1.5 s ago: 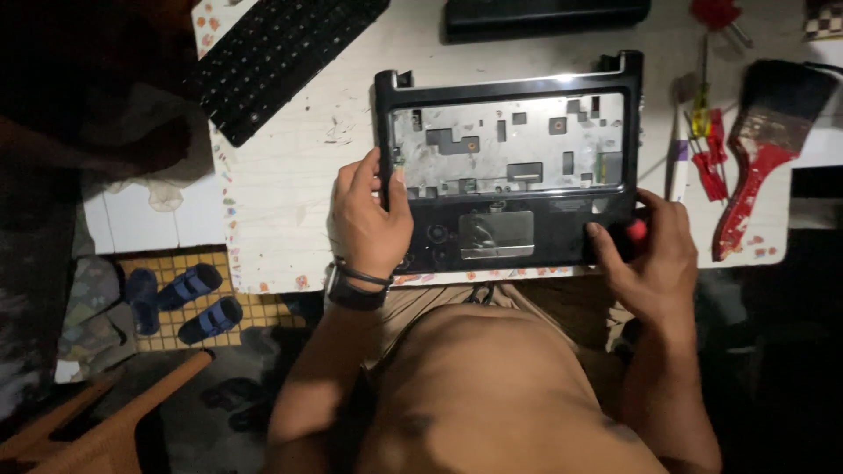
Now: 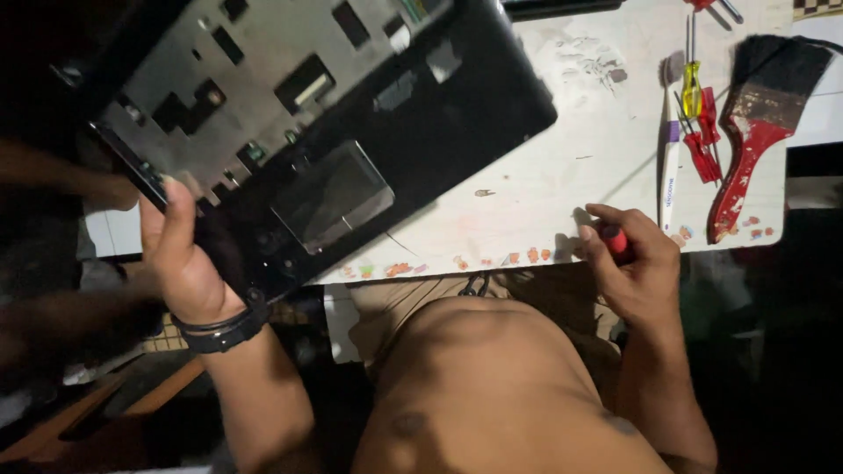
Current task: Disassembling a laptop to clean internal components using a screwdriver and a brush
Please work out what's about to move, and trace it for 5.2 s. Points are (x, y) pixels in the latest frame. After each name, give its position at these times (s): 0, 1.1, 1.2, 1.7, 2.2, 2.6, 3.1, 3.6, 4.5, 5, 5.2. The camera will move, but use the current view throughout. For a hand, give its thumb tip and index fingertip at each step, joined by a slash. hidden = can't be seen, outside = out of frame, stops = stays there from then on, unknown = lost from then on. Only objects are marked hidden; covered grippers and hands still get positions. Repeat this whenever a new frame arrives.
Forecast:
black laptop base: (323, 118) (421, 155) (440, 160) (472, 169) (482, 163) (485, 161) (490, 132) stops
screwdriver with large red and black handle: (614, 240) (608, 186) (630, 205) (658, 277) (653, 231) (612, 111) (623, 68) (614, 69) stops
left hand: (176, 184)/(163, 135) (309, 175)/(294, 150) (331, 176)/(319, 153) (373, 167)/(369, 142) (383, 163)/(360, 144) (377, 162)/(350, 141) (379, 126)/(356, 107) (383, 67)/(351, 41) (370, 55)/(358, 22) (370, 49)/(362, 26) (372, 50)/(357, 12)
right hand: (586, 230)/(587, 209) (595, 204)/(605, 180) (619, 216)/(626, 193) (650, 289)/(653, 285) (621, 229)/(636, 200) (584, 107)/(623, 106) (604, 62)/(636, 63) (609, 56)/(623, 24) (607, 67)/(621, 28) (607, 63)/(620, 31) (606, 61)/(619, 40)

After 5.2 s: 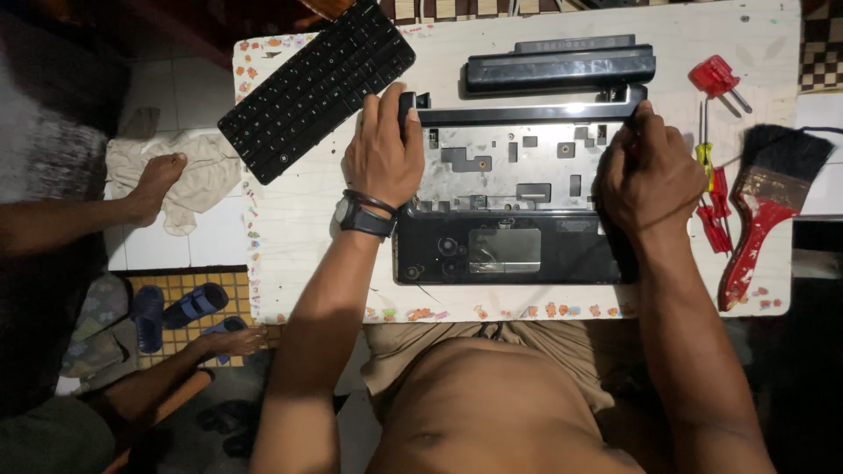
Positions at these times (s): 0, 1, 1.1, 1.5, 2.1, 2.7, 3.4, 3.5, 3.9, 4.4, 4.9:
screwdriver with large red and black handle: (632, 149) (634, 147) (633, 144) (629, 145) (631, 146) (630, 144) (638, 146) (654, 143) (706, 117) (717, 145) (717, 145)
left hand: (413, 114)/(403, 81) (408, 113)/(402, 91) (408, 113)/(400, 89) (432, 115)/(401, 91) (388, 103)/(367, 94) (409, 120)/(391, 101) (332, 115)/(272, 81) (356, 127)/(309, 90) (392, 128)/(362, 102) (397, 130)/(372, 113) (412, 138)/(390, 126)
right hand: (626, 137)/(638, 119) (630, 132)/(638, 131) (631, 132)/(636, 139) (625, 134)/(635, 133) (622, 135)/(639, 122) (616, 136)/(643, 110) (626, 136)/(649, 106) (640, 139)/(664, 109) (693, 137)/(718, 104) (732, 157)/(749, 134) (749, 241)/(764, 249)

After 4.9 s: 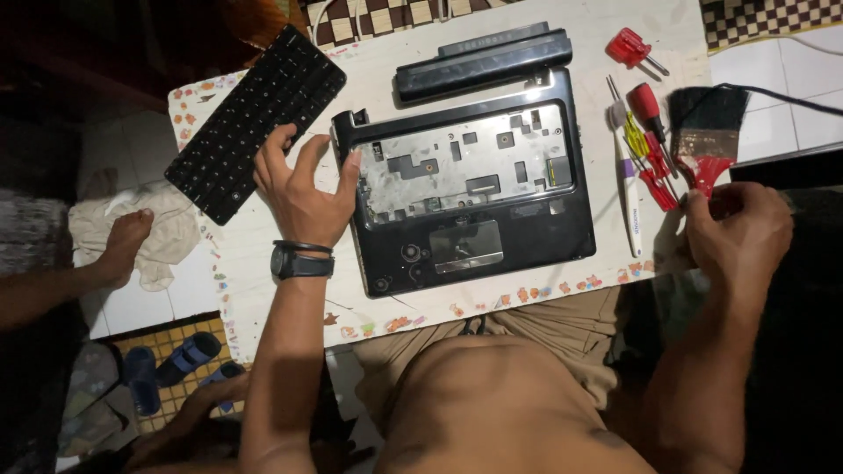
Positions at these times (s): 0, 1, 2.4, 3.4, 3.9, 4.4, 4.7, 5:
red-handled paintbrush: (707, 161) (563, 169) (408, 141) (514, 266) (502, 196) (438, 140) (403, 142) (377, 150)
left hand: (355, 153)/(332, 145) (358, 158)/(338, 164) (339, 153)/(335, 155) (335, 151)/(334, 162) (339, 150)/(335, 158) (336, 148)/(335, 154) (328, 148)/(334, 154) (328, 147)/(333, 155)
right hand: (697, 194)/(712, 199) (580, 222)/(585, 182) (435, 176)/(427, 161) (562, 263)/(551, 260) (537, 196)/(532, 176) (451, 172)/(449, 163) (430, 159)/(419, 146) (404, 150)/(395, 136)

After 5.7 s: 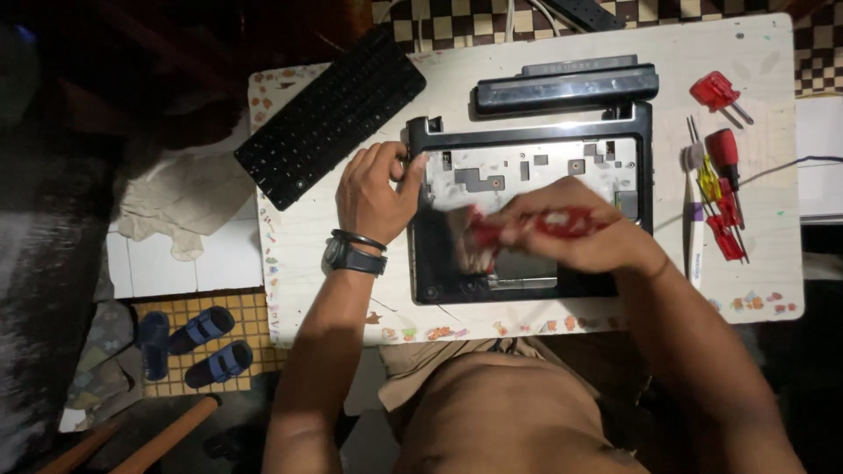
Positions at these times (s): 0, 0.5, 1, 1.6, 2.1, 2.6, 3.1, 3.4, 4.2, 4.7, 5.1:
red-handled paintbrush: (483, 237) (594, 268) (688, 198) (606, 206) (704, 185) (713, 257) (666, 308) (645, 278) (568, 264) (567, 296) (610, 252)
right hand: (501, 229)/(495, 230) (626, 279)/(618, 256) (706, 232)/(708, 228) (640, 210)/(637, 198) (713, 207)/(711, 202) (738, 281)/(728, 280) (695, 326)/(702, 318) (662, 324)/(662, 321) (582, 288)/(582, 281) (621, 300)/(615, 295) (649, 278)/(650, 279)

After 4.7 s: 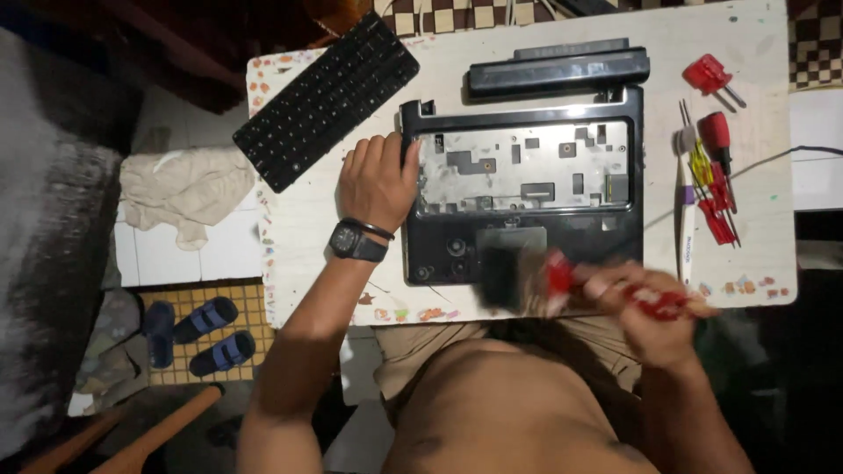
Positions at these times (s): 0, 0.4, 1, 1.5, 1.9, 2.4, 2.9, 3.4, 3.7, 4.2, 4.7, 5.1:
red-handled paintbrush: (558, 280) (603, 239) (567, 230) (529, 267) (581, 232) (496, 224) (521, 203) (564, 150) (572, 143) (458, 230) (420, 200) (425, 219)
left hand: (418, 146)/(400, 146) (425, 144)/(403, 155) (430, 143)/(402, 145) (426, 143)/(401, 143) (413, 163)/(399, 156) (450, 300)/(404, 186) (450, 297)/(405, 186) (450, 293)/(406, 185) (450, 295)/(406, 187) (448, 294)/(406, 185) (449, 293)/(408, 198) (443, 288)/(411, 200)
right hand: (612, 284)/(605, 279) (641, 265)/(642, 266) (586, 249)/(581, 246) (550, 275)/(542, 271) (608, 255)/(610, 235) (492, 238)/(484, 203) (535, 212)/(523, 198) (566, 188)/(554, 157) (566, 163)/(566, 130) (461, 229)/(457, 214) (425, 231)/(426, 221) (429, 251)/(429, 241)

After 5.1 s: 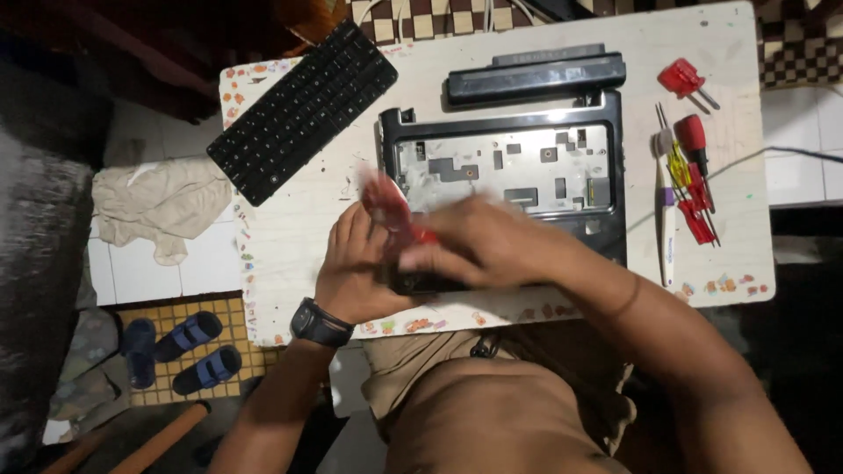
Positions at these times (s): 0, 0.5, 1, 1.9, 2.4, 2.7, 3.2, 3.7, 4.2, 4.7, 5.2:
red-handled paintbrush: (408, 230) (558, 148) (587, 141) (598, 202) (537, 155) (499, 210) (478, 211) (404, 139) (394, 168) (417, 146) (444, 146)
left hand: (431, 298)/(395, 210) (437, 303)/(390, 196) (438, 303)/(391, 198) (438, 301)/(391, 197) (438, 302)/(389, 196) (439, 304)/(389, 194) (439, 303)/(389, 194) (438, 302)/(388, 194) (435, 301)/(390, 197) (437, 304)/(391, 207) (439, 304)/(388, 196)
right hand: (413, 263)/(413, 252) (546, 167)/(536, 129) (579, 178)/(581, 133) (598, 218)/(594, 206) (548, 174)/(533, 163) (513, 225)/(502, 217) (494, 219)/(500, 222) (402, 174)/(403, 121) (403, 182)/(401, 165) (406, 170)/(430, 184) (421, 161)/(439, 177)

